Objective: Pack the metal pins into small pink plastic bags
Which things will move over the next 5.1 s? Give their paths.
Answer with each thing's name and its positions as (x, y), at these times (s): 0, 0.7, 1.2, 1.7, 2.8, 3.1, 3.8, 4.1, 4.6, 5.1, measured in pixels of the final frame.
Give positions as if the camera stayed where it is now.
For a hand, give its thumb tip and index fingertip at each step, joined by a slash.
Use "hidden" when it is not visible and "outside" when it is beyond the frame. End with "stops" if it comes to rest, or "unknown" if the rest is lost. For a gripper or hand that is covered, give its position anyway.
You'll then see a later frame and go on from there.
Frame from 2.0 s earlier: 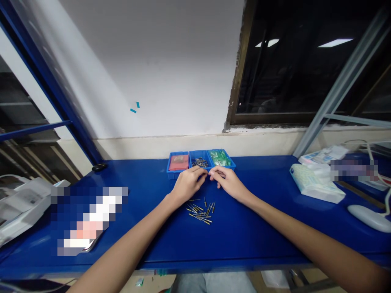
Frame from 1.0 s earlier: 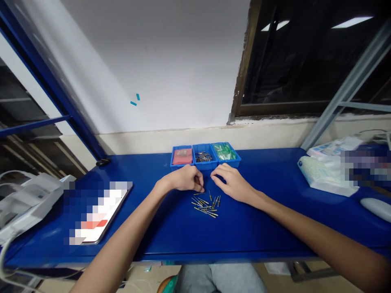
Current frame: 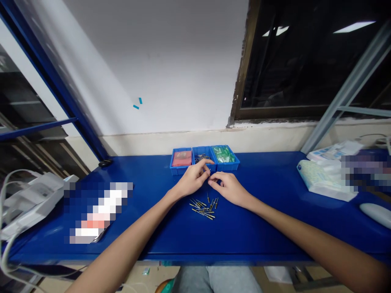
left hand: (209, 173)/(214, 165) (208, 174)/(214, 173) (208, 176)/(213, 175) (210, 175)/(215, 173) (211, 175)/(213, 173) (209, 176)/(214, 170) (211, 172)/(209, 172) (210, 174)/(212, 169) (211, 174)/(211, 174) (211, 169)/(209, 165)
right hand: (210, 181)/(209, 186) (214, 175)/(213, 180) (215, 173)/(212, 173) (213, 175)/(213, 179) (214, 174)/(213, 177) (214, 174)/(213, 176) (213, 174)/(212, 177) (215, 172)/(214, 175) (215, 173)/(214, 174) (215, 168)/(213, 170)

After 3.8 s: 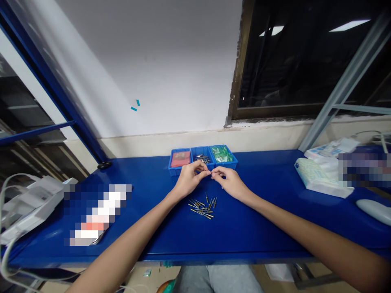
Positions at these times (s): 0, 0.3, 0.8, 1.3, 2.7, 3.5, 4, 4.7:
thin metal pin: (206, 198) (206, 198) (206, 198) (206, 198) (209, 185) (208, 178) stops
left hand: (210, 172)/(207, 172) (209, 174)/(210, 169) (210, 174)/(210, 174) (209, 169)/(207, 165) (204, 182)/(208, 185) (204, 179)/(204, 180) (206, 180)/(204, 179) (208, 177)/(208, 178)
right hand: (212, 174)/(211, 177) (213, 172)/(213, 175) (213, 173)/(212, 173) (213, 168)/(212, 170) (211, 185)/(213, 188) (213, 179)/(215, 181) (213, 178)/(214, 181) (213, 176)/(212, 180)

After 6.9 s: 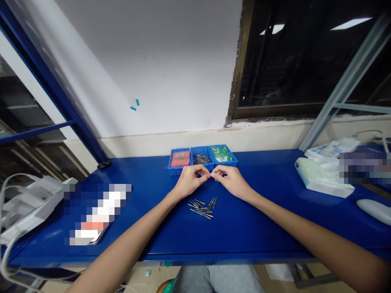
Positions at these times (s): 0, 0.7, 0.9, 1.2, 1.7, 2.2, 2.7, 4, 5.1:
pile of metal pins: (202, 208) (202, 208) (202, 208) (202, 208) (202, 208) (206, 208) (204, 199) (205, 192) (203, 195)
left hand: (210, 175)/(210, 175) (211, 171)/(208, 170) (210, 170)/(206, 169) (198, 162)/(198, 151) (202, 191)/(203, 186) (201, 219)/(203, 199) (203, 202)/(204, 193) (210, 202)/(207, 182) (204, 180)/(204, 180)
right hand: (212, 173)/(212, 176) (211, 174)/(211, 177) (212, 171)/(212, 174) (211, 157)/(209, 158) (211, 197)/(211, 193) (211, 213)/(209, 199) (208, 197)/(208, 196) (217, 194)/(217, 192) (216, 174)/(211, 176)

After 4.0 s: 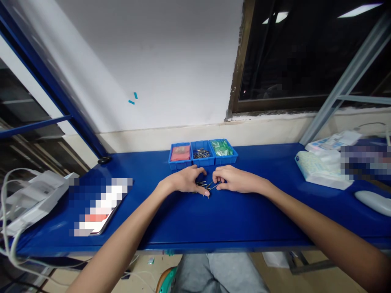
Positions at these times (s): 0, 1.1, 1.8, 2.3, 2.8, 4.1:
thin metal pin: hidden (217, 174) (212, 169) (209, 167) stops
left hand: (210, 195)/(207, 176) (204, 174)/(204, 174) (210, 171)/(210, 175) (208, 164)/(209, 167) (211, 169)/(210, 169) (208, 168)/(209, 168)
right hand: (217, 188)/(217, 186) (216, 168)/(211, 171) (214, 165)/(213, 164) (211, 167)/(211, 171) (212, 163)/(215, 171) (211, 167)/(211, 173)

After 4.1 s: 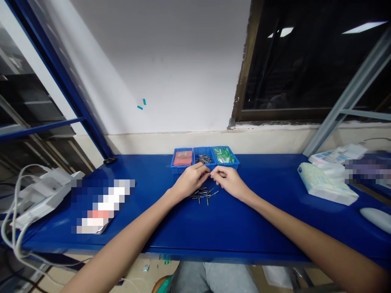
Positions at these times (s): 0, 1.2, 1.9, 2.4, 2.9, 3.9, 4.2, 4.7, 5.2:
thin metal pin: hidden hidden hidden hidden (196, 186) (208, 175) stops
left hand: (209, 174)/(211, 174) (209, 173)/(211, 173) (207, 166)/(206, 161) (198, 169)/(202, 169) (195, 187)/(194, 188) (209, 174)/(208, 174) (210, 173)/(208, 173) (208, 172)/(206, 171) (208, 177)/(209, 176)
right hand: (213, 174)/(213, 179) (212, 174)/(213, 178) (213, 166)/(213, 170) (214, 175)/(213, 177) (212, 181)/(212, 185) stops

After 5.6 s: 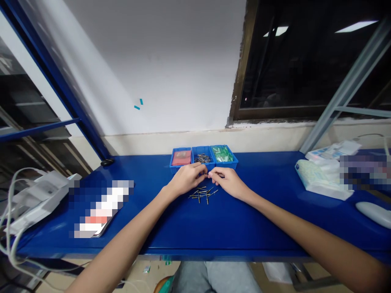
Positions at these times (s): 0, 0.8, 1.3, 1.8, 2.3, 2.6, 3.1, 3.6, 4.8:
thin metal pin: (208, 174) (209, 173) (210, 174) (210, 172) (210, 172) (211, 171) (209, 171) (212, 171) (204, 167)
left hand: (207, 176)/(207, 176) (211, 174)/(209, 168) (208, 176)/(211, 175) (207, 173)/(211, 172) (209, 173)/(210, 173) (208, 173)/(211, 171) (207, 171)/(209, 172) (212, 171)/(211, 170) (202, 171)/(206, 169)
right hand: (210, 175)/(210, 181) (209, 177)/(209, 180) (211, 177)/(212, 182) (212, 174)/(210, 176) (212, 174)/(212, 178) (212, 173)/(211, 176) (212, 175)/(209, 174) (210, 175)/(211, 178) (215, 187)/(213, 189)

